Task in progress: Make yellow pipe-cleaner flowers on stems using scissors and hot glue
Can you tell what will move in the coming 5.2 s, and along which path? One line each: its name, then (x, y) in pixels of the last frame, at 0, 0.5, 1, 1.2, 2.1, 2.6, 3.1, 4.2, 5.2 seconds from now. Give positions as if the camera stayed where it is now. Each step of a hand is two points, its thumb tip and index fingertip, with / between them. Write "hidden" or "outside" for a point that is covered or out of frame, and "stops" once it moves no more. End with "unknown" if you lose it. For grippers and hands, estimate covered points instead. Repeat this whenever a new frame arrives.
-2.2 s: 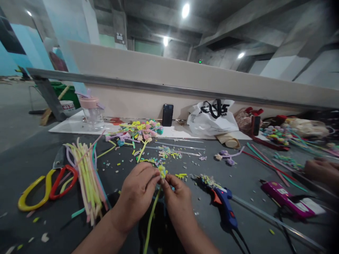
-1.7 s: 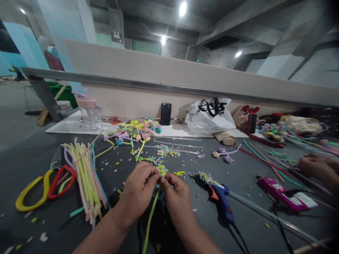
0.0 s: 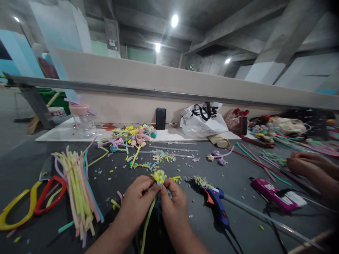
yellow pipe-cleaner flower on stem: (159, 178) (158, 179) (157, 181) (156, 181) (156, 181) (154, 182) (152, 175) (154, 176) (155, 178)
left hand: (158, 184)/(159, 193) (159, 185)/(159, 197) (161, 188)/(160, 191) (161, 187)/(158, 193) (162, 189)/(162, 188) (157, 188)/(157, 192) (146, 182)/(149, 186) (153, 183)/(156, 187) (157, 184)/(157, 194)
right hand: (161, 186)/(158, 187) (161, 187)/(157, 190) (158, 188)/(153, 194) (156, 188)/(152, 194) (158, 188)/(155, 193) (151, 190)/(153, 193) (152, 187)/(152, 184) (155, 184)/(152, 184) (156, 183)/(158, 193)

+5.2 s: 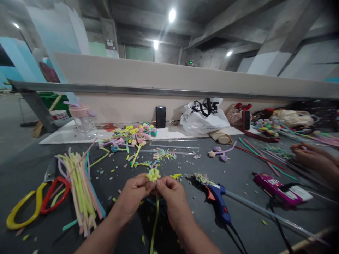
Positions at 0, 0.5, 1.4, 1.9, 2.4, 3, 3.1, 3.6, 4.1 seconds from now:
yellow pipe-cleaner flower on stem: (154, 176) (140, 167) (150, 170) (155, 175) (156, 178) (154, 177) (153, 178) (148, 174) (143, 169)
left hand: (156, 182)/(156, 191) (146, 170)/(146, 174) (150, 174)/(150, 182) (157, 178)/(155, 186) (155, 175)/(157, 187) (154, 180)/(151, 189) (153, 182)/(150, 190) (148, 177)/(145, 186) (145, 173)/(144, 182)
right hand: (155, 181)/(157, 190) (168, 176)/(166, 175) (167, 182)/(160, 176) (162, 179)/(161, 165) (162, 182)/(156, 173) (169, 177)/(169, 162) (171, 175)/(172, 162) (170, 180)/(165, 172) (195, 193)/(190, 188)

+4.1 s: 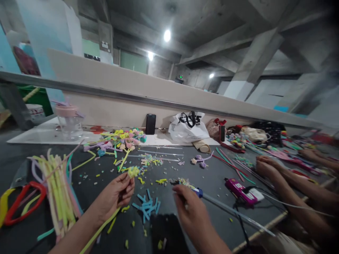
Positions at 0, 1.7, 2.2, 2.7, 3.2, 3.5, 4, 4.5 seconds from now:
blue hot glue gun: (194, 190) (170, 204) (168, 199) (172, 196) (177, 193) (180, 191) (193, 187) (191, 187)
right hand: (178, 194)/(174, 190) (157, 216)/(159, 204) (155, 211)/(159, 204) unknown

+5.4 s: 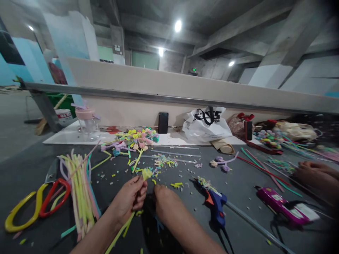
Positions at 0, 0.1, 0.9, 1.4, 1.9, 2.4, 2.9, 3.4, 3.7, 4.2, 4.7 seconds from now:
yellow pipe-cleaner flower on stem: (146, 174) (146, 174) (150, 177) (151, 178) (152, 178) (151, 179) (151, 179) (151, 179) (150, 179) (153, 184) (150, 178)
left hand: (147, 177)/(146, 186) (146, 177)/(146, 185) (151, 179)/(149, 188) (153, 180)/(152, 189) (154, 183)/(153, 191) (155, 184)/(152, 193) (152, 185)/(149, 197) (149, 184)/(147, 196) (148, 185)/(144, 195) (149, 187)/(145, 197) (150, 182)/(148, 194)
right hand: (160, 200)/(154, 198) (158, 195)/(152, 193) (158, 178)/(158, 180) (157, 179)/(157, 180) (159, 178)/(159, 182) (158, 179)/(158, 181) (157, 179)/(157, 182) (160, 180)/(156, 179) (158, 182)/(155, 183) (157, 183)/(157, 187) (161, 179)/(156, 169)

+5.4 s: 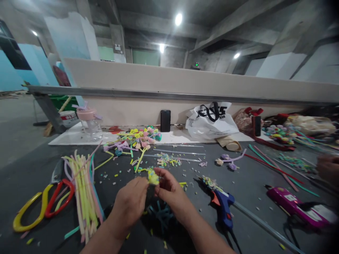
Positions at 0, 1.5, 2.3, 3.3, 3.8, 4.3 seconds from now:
yellow pipe-cleaner flower on stem: (153, 178) (153, 179) (154, 178) (156, 195) (155, 184) (155, 183)
left hand: (145, 186)/(148, 193) (152, 181)/(148, 190) (154, 182)/(153, 190) (153, 198)/(149, 206) (157, 190)/(154, 195) (156, 192)/(151, 196)
right hand: (154, 188)/(154, 170) (155, 182)/(157, 166) (153, 185)/(153, 180) (153, 210)/(154, 192) (153, 193)/(150, 189) (153, 192)/(150, 190)

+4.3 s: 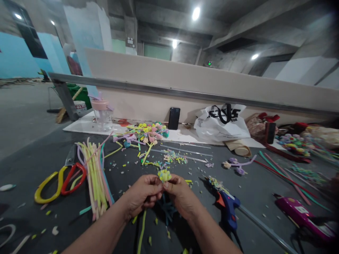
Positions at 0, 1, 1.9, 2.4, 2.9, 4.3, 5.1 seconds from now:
yellow pipe-cleaner flower on stem: (164, 176) (181, 163) (175, 164) (164, 169) (162, 168) (164, 167) (164, 171)
left hand: (165, 185)/(159, 188) (166, 161)/(159, 146) (167, 170)/(166, 169) (167, 174)/(167, 174) (164, 173)/(164, 177) (166, 176)/(167, 185) (168, 177)/(172, 176)
right hand: (163, 184)/(159, 183) (180, 167)/(176, 173) (174, 170)/(175, 176) (167, 178)/(166, 183) (162, 177)/(164, 180) (167, 172)/(169, 181) (168, 177)/(168, 184)

